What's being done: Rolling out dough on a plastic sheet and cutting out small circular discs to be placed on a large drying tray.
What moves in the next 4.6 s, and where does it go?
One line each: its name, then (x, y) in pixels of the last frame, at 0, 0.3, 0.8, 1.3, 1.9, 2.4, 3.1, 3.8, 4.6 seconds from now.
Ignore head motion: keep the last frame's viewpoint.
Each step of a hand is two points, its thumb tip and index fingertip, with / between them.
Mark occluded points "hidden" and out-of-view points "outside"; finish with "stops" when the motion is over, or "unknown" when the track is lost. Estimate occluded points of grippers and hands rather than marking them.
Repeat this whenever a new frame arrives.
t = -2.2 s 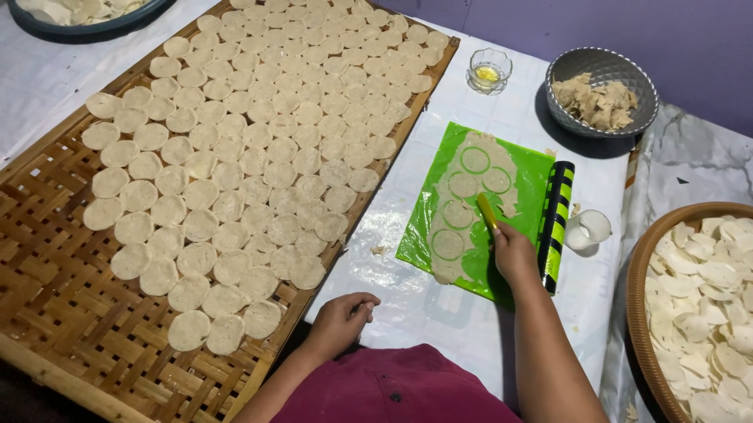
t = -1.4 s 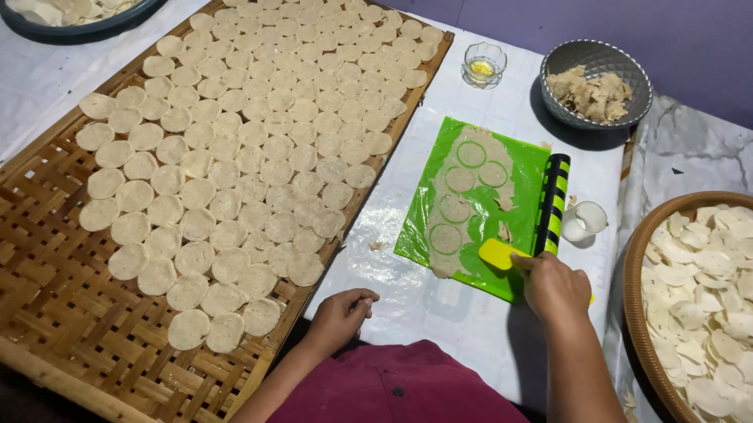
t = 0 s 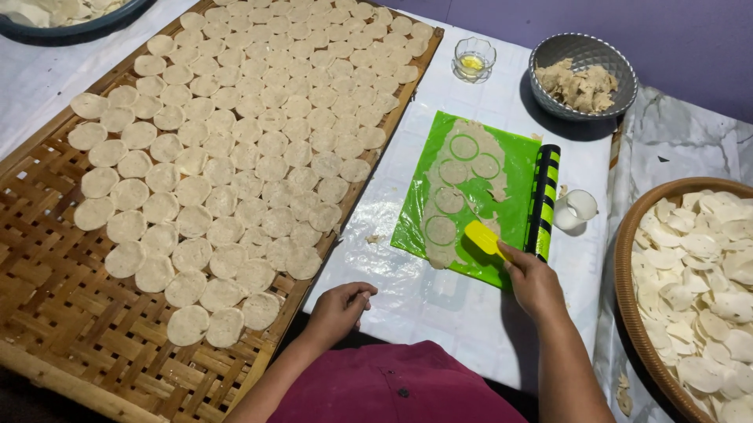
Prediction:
yellow plastic spatula: (492, 246) (491, 231) (470, 229) (448, 248) (376, 274) (348, 271) (356, 266) (371, 272) (498, 202)
round dough disc: (441, 230) (441, 230) (439, 229) (414, 253) (345, 292) (243, 300) (170, 310) (160, 304) (160, 304)
left hand: (367, 296)/(374, 292) (366, 295)/(374, 292) (367, 295)/(374, 292) (360, 269)/(368, 262) (343, 278)/(341, 271) (247, 297)/(250, 287) (148, 316)/(152, 310) (139, 297)/(110, 280) (378, 298)/(385, 289)
right hand: (507, 261)/(503, 245) (505, 235)/(498, 224) (485, 234)/(472, 221) (464, 252)/(449, 231) (393, 280)/(372, 260) (366, 277)/(350, 256) (373, 276)/(363, 252) (386, 283)/(379, 258) (511, 215)/(511, 202)

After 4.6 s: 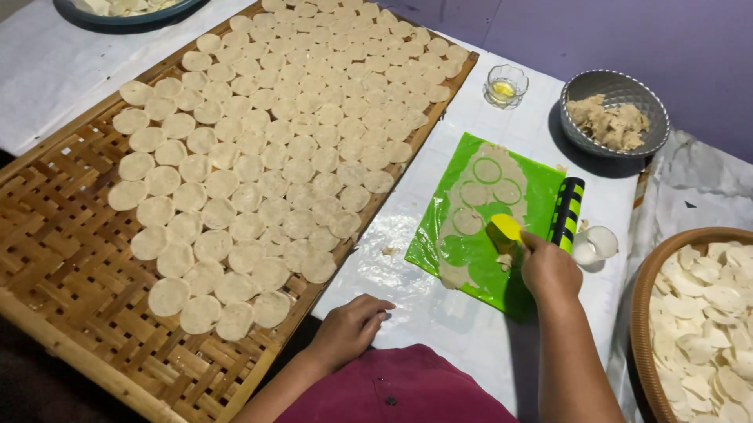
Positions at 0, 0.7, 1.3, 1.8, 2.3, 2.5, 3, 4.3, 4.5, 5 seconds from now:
yellow plastic spatula: (513, 231) (523, 216) (524, 213) (524, 200) (493, 201) (442, 235) (389, 254) (363, 272) stops
round dough disc: (506, 192) (506, 192) (506, 192) (508, 187) (463, 190) (406, 239) (360, 259) (163, 269) stops
left hand: (382, 317)/(390, 308) (390, 300)/(394, 297) (391, 303)/(395, 299) (390, 302)/(394, 299) (377, 263)/(391, 258) (364, 224)/(394, 225) (356, 245)/(359, 240) (139, 269)/(141, 259) (139, 274)/(141, 258) (141, 296)/(134, 259)
right hand: (526, 246)/(527, 232) (546, 229)/(534, 217) (543, 222)/(537, 220) (535, 215)/(530, 203) (510, 222)/(498, 198) (475, 251)/(448, 230) (420, 264)/(390, 250) (392, 284)/(370, 267) stops

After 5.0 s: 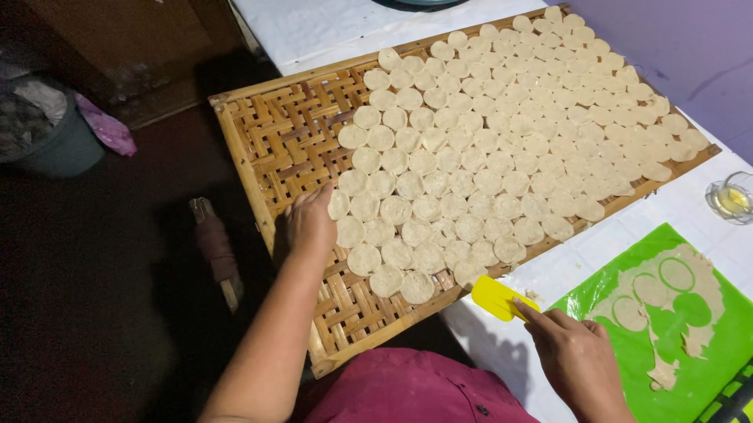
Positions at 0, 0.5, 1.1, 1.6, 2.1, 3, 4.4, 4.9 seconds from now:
yellow plastic spatula: (506, 302) (533, 309) (657, 376) (671, 364) (663, 340) (674, 372) (597, 320) (521, 309)
round dough disc: (629, 313) (629, 313) (629, 313) (629, 313) (629, 313) (629, 313) (552, 301) (473, 298)
left hand: (317, 215)/(327, 184) (368, 218)/(369, 186) (497, 359)/(506, 354) (491, 354)/(498, 351) (489, 349)/(498, 349) (489, 348)/(498, 348) (490, 285)/(504, 290) (467, 275)/(474, 279)
right hand: (531, 331)/(516, 301) (549, 338)/(540, 313) (678, 406)/(670, 386) (682, 393)/(681, 373) (660, 360)/(666, 360) (680, 406)/(685, 377) (626, 354)/(607, 321) (552, 333)/(527, 308)

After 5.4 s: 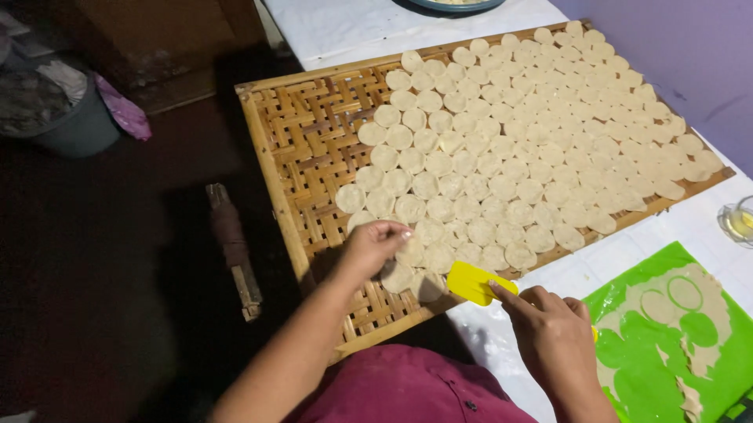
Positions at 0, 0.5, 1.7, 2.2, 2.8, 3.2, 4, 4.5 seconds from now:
yellow plastic spatula: (484, 286) (483, 293) (507, 310) (635, 359) (652, 338) (652, 334) (641, 306) (556, 304)
round dough disc: (409, 249) (353, 180) (347, 167) stops
round dough disc: (658, 305) (658, 305) (658, 305) (658, 305) (658, 305) (658, 305) (605, 277) (507, 283)
left hand: (407, 238)/(411, 235) (347, 166)/(352, 163) (327, 175)/(316, 140) (495, 323)/(516, 309) (497, 347)/(506, 347) (499, 345)/(507, 345) (510, 307)/(521, 314) (492, 266)/(502, 270)
right hand: (512, 313)/(493, 286) (506, 318)/(493, 295) (528, 338)/(518, 312) (638, 387)/(642, 368) (671, 355)/(667, 363) (668, 347)/(663, 352) (658, 336)/(649, 308) (587, 332)/(562, 304)

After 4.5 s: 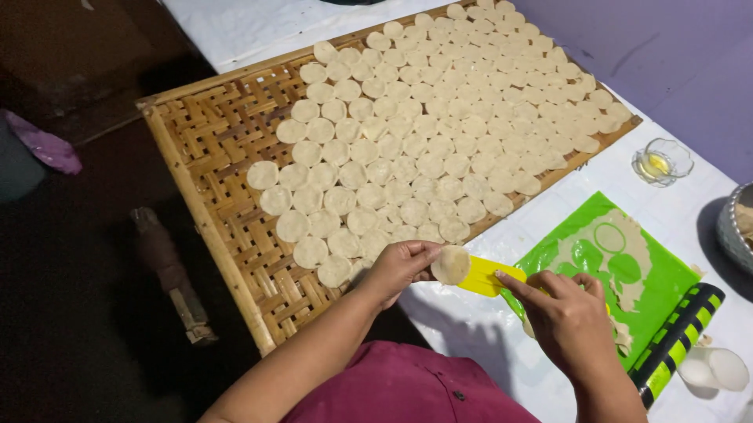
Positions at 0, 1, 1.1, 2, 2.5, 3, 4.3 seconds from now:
yellow plastic spatula: (493, 277) (458, 285) (459, 285) (478, 291) (629, 298) (613, 289) (629, 275)
round dough disc: (449, 264) (306, 159) (303, 159) (291, 149) stops
left hand: (435, 250)/(447, 251) (300, 150)/(302, 144) (301, 148)/(302, 144) (289, 153)/(278, 126) (425, 275)/(438, 262) (482, 329)/(493, 328) (479, 318)/(486, 318)
right hand: (525, 299)/(498, 276) (481, 310)/(469, 287) (482, 312)/(470, 286) (496, 319)/(488, 294) (637, 322)/(640, 306) (631, 304)/(627, 296) (642, 288)/(643, 292)

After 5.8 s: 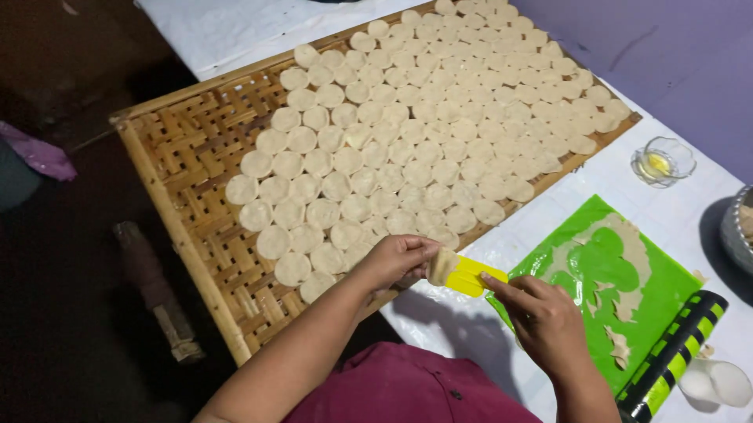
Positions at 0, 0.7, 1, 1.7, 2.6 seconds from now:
yellow plastic spatula: (476, 277) (414, 271) (418, 274) (431, 281) (552, 323)
round dough disc: (441, 266) (363, 259) (272, 221) (248, 172) (236, 172)
left hand: (431, 247)/(443, 249) (354, 246)/(357, 242) (274, 214)/(273, 206) (243, 163)/(242, 157) (336, 171)/(319, 135)
right hand: (503, 302)/(484, 277) (447, 296)/(424, 271) (448, 299)/(429, 275) (453, 307)/(442, 283) (564, 359)/(559, 333)

